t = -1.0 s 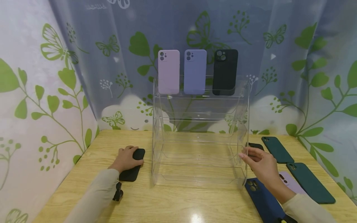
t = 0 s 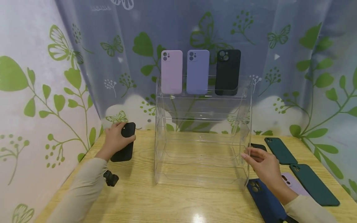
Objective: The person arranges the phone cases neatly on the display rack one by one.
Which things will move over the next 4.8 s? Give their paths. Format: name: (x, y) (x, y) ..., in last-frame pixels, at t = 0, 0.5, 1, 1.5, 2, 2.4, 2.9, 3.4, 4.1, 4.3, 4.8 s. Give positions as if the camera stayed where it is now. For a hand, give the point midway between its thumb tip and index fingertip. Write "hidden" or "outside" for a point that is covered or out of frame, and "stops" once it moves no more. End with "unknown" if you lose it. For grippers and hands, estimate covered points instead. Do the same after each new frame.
black phone case: (124, 142) (126, 125) (142, 106) (176, 94) (205, 84) (217, 85) (223, 94) (228, 95) stops
left hand: (133, 127) (134, 110) (151, 91) (183, 77) (210, 69) (219, 73) (225, 85) (229, 92) (226, 95) (225, 95) (222, 96)

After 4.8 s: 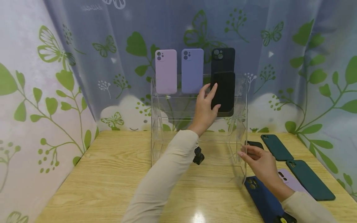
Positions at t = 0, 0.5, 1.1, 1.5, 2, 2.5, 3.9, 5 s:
left hand: (217, 94) (211, 91) (215, 94) (216, 94) (203, 92) (173, 95) (155, 139) (157, 142)

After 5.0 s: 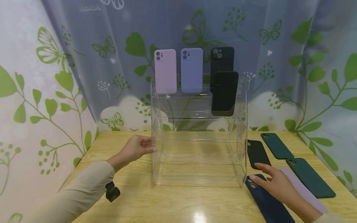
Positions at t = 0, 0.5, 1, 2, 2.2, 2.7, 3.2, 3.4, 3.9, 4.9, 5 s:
navy blue phone case: (269, 200) (269, 200) (269, 200) (267, 185) (261, 180) (233, 152) (207, 114) (201, 98) (192, 82) (193, 92) (193, 92)
right hand: (248, 165) (248, 178) (247, 178) (248, 159) (243, 153) (221, 129) (202, 95) (198, 81) (190, 67) (186, 77) (186, 77)

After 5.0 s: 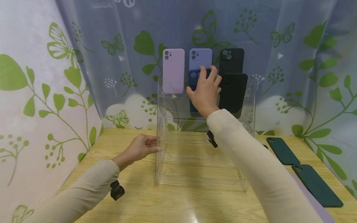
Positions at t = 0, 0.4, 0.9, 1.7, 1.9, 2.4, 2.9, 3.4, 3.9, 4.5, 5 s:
lilac phone case with large camera cutout: (310, 197) (310, 197) (310, 197) (310, 197) (310, 197) (310, 197) (310, 197) (310, 197) (309, 203) (305, 201) (302, 192)
right hand: (194, 77) (194, 77) (195, 77) (213, 81) (222, 85) (250, 105) (274, 135) (280, 160) (277, 171) (278, 168) (277, 158)

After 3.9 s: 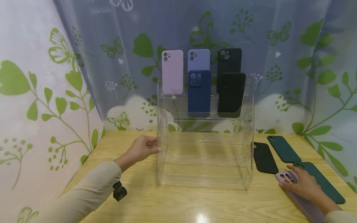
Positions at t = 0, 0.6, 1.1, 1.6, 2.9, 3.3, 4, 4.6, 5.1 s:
lilac phone case with large camera cutout: (303, 196) (300, 194) (296, 184) (283, 174) (230, 146) (204, 130) (184, 98) (178, 80) (177, 84)
right hand: (278, 169) (278, 166) (277, 156) (266, 147) (223, 124) (201, 109) (185, 79) (182, 63) (179, 68)

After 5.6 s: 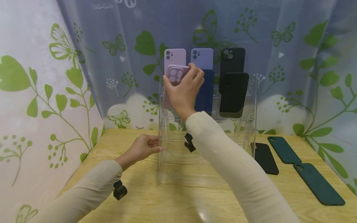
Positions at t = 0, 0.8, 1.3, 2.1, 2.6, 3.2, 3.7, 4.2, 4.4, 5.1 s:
right hand: (177, 71) (175, 78) (174, 80) (174, 82) (178, 83) (206, 93) (244, 111) (284, 137) (294, 146) (301, 162)

